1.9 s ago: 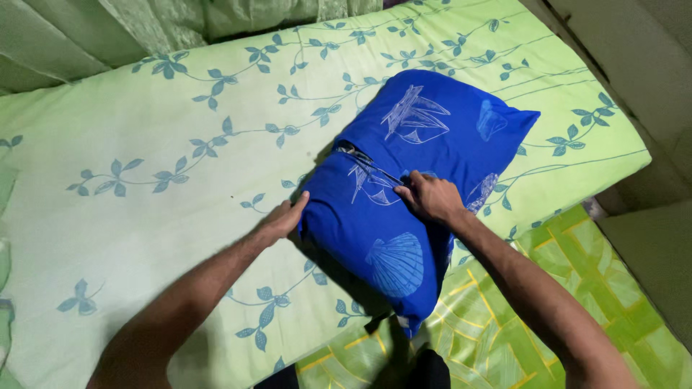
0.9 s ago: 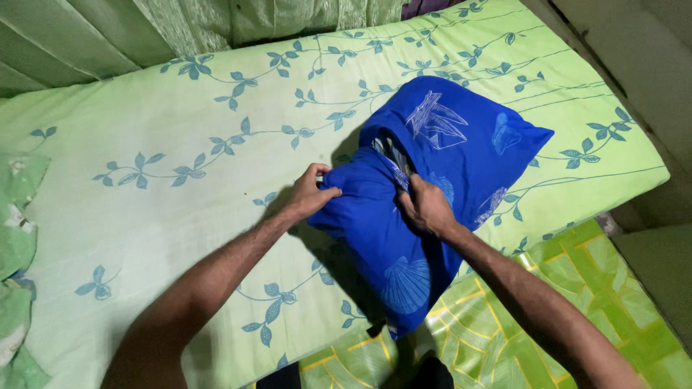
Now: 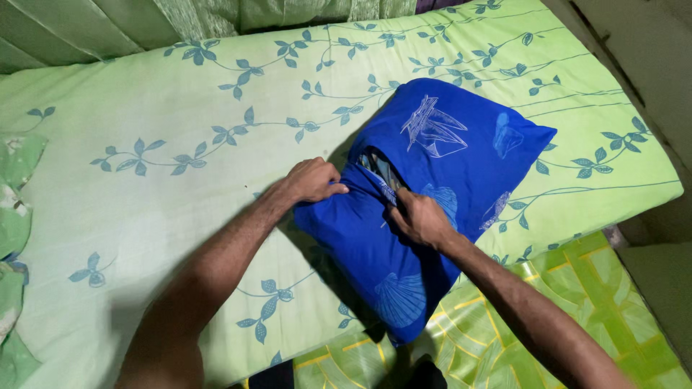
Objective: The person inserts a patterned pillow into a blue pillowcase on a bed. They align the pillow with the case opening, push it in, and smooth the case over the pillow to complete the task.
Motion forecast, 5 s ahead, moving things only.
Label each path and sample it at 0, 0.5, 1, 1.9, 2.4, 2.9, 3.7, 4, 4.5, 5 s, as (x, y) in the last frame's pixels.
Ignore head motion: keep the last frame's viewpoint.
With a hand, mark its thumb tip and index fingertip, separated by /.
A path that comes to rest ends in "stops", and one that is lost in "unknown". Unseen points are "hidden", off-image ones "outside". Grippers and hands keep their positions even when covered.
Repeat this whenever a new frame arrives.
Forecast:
pillow in blue nautical pillowcase: (413, 198) (412, 196) (408, 195) (424, 200) (415, 213) (413, 210) (373, 193) (371, 190) (370, 182) (386, 168)
left hand: (344, 192)/(332, 188) (317, 199)/(314, 190) (356, 190)/(366, 170) (379, 159)/(365, 162) (384, 149)/(361, 135) (382, 157)/(347, 150) (356, 233)/(330, 235) (411, 187)/(392, 183) (454, 146)/(442, 141) (412, 133)/(405, 127)
right hand: (392, 208)/(403, 203) (385, 187)/(399, 190) (387, 175)/(390, 172) (430, 223)/(441, 227) (484, 213)/(506, 218) (465, 202)/(486, 199) (400, 166)/(401, 139) (479, 161)/(490, 152) (508, 172)/(504, 179) (490, 132)/(515, 115)

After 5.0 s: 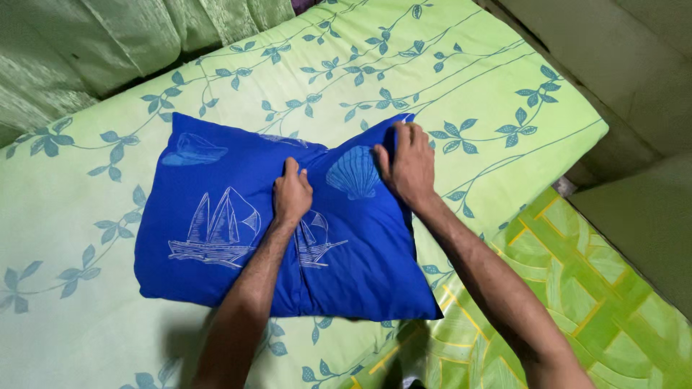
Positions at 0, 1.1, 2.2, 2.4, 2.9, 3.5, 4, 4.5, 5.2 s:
pillow in blue nautical pillowcase: (283, 219) (286, 208) (281, 230) (288, 225) (285, 214) (286, 221) (286, 236) (287, 226) (286, 224)
left hand: (305, 166)/(296, 162) (345, 190)/(323, 160) (330, 243)/(324, 232) (347, 217)/(338, 191) (360, 187)/(344, 156) (360, 200)/(344, 166) (357, 296)/(359, 261) (359, 251)/(359, 218) (350, 281)/(352, 242)
right hand: (375, 150)/(394, 124) (376, 181)/(387, 152) (366, 236)/(374, 215) (367, 196)/(384, 166) (362, 185)/(377, 154) (361, 203)/(380, 170) (360, 292)/(370, 259) (362, 249)/(371, 218) (354, 268)/(365, 235)

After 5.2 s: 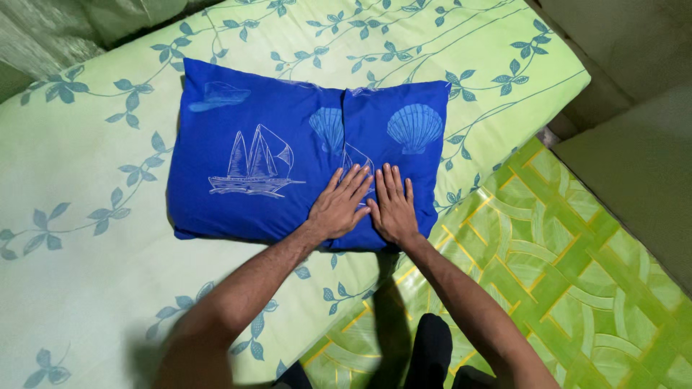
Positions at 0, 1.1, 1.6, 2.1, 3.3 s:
pillow in blue nautical pillowcase: (308, 160) (285, 154) (308, 216) (311, 190) (314, 183)
left hand: (368, 209)/(369, 175) (229, 164)/(236, 129) (258, 142)/(266, 112) (326, 200)/(318, 160) (330, 173)/(316, 135)
right hand: (369, 201)/(379, 171) (385, 157)/(373, 117) (421, 128)/(411, 116) (340, 190)/(345, 153) (427, 132)/(435, 136)

